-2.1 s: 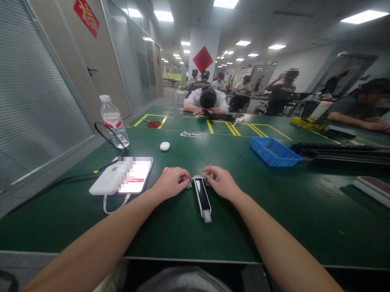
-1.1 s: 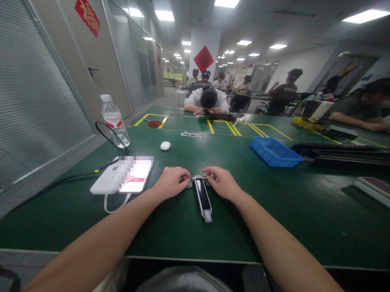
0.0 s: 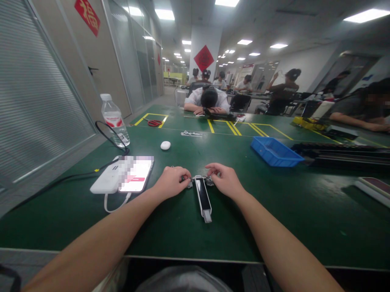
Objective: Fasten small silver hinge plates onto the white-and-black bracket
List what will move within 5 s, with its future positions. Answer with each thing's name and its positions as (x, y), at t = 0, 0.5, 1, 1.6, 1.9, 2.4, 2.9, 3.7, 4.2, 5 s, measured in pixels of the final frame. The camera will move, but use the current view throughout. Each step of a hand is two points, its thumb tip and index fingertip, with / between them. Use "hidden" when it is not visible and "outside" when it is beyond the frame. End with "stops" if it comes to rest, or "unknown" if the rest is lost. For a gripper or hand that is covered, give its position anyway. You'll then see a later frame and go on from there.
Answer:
right hand: (214, 175)/(205, 169) (214, 176)/(205, 170) (213, 175)/(205, 170) (218, 174)/(208, 169) (215, 175)/(212, 175) (211, 178)/(205, 171) (211, 178)/(209, 172) (207, 177)/(210, 173) (208, 180)/(210, 175) (209, 180)/(210, 177)

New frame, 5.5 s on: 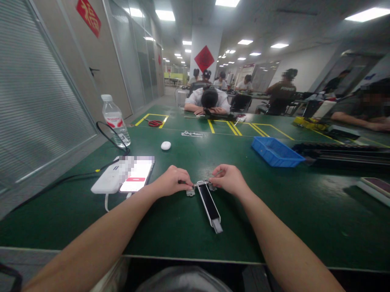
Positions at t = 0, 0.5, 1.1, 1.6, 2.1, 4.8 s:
white-and-black bracket: (209, 206) (220, 204) (223, 206) (224, 209) (227, 213) (358, 209)
small silver hinge plate: (191, 192) (198, 197) (202, 196) (204, 196) (203, 196) (339, 193)
small silver hinge plate: (213, 187) (217, 185) hidden hidden hidden (346, 187)
left hand: (194, 190)/(191, 190) (200, 194)/(197, 190) (205, 193)/(202, 191) (201, 191)/(204, 192) (200, 189)/(204, 188) (198, 191)/(203, 192)
right hand: (210, 181)/(213, 176) (214, 180)/(214, 177) (211, 188)/(213, 184) (210, 189)/(215, 185) (201, 194)/(211, 183) (359, 198)/(347, 193)

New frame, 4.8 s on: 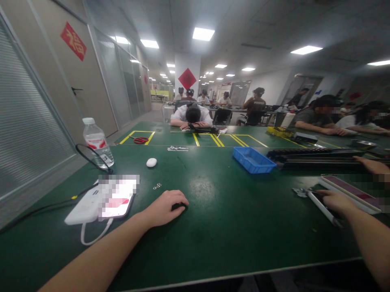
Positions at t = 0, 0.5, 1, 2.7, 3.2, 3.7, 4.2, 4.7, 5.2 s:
white-and-black bracket: (324, 207) (325, 207) hidden hidden (326, 201) (275, 194) (210, 207) (200, 211) (200, 213)
left hand: (184, 208)/(189, 208) (184, 207)/(189, 208) (184, 208)/(189, 208) (184, 208)/(190, 207) (184, 207)/(190, 207) (185, 207)/(190, 207) (186, 208)/(193, 197) (190, 220)/(200, 203) (189, 221)/(200, 204)
right hand: (323, 197)/(314, 193) (314, 193)/(325, 204) unknown

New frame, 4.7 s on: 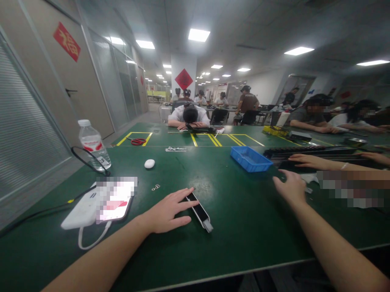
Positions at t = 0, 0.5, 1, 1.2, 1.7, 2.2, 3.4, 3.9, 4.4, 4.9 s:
small silver hinge plate: (309, 191) (309, 191) (309, 191) (309, 191) (309, 191) (309, 191) (191, 181) stops
left hand: (189, 220)/(199, 203) (188, 221)/(199, 204) (189, 220)/(199, 203) (189, 222)/(199, 207) (189, 223)/(199, 208) (183, 203)/(191, 196) (169, 190)/(172, 183) (174, 192)/(174, 182) (171, 192)/(171, 181) (184, 199)/(187, 197)
right hand: (274, 176)/(277, 172) (295, 178)/(308, 181) (278, 178)/(278, 178) (257, 178)/(262, 177) (208, 173)/(208, 175) (233, 170)/(233, 168) (199, 168)/(191, 173) (197, 183)/(193, 176) (197, 186)/(195, 179) (198, 183)/(195, 183)

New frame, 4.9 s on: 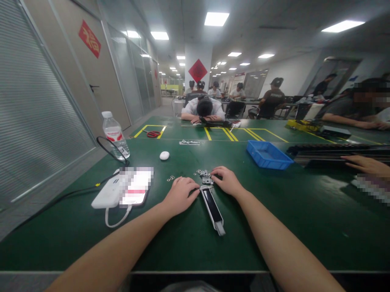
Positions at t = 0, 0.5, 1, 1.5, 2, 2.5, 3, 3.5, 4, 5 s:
white-and-black bracket: (213, 209) (209, 209) (202, 212) stops
left hand: (199, 191)/(201, 189) (194, 189)/(195, 192) (192, 190)/(192, 193) stops
right hand: (212, 177)/(210, 177) (213, 178)/(213, 180) (209, 180)/(210, 182) (209, 185)/(209, 188) (208, 187)/(208, 190) (209, 190)/(210, 191) (209, 194)/(205, 187) (211, 192)/(206, 184) (210, 191)/(206, 185) (208, 194)/(205, 185)

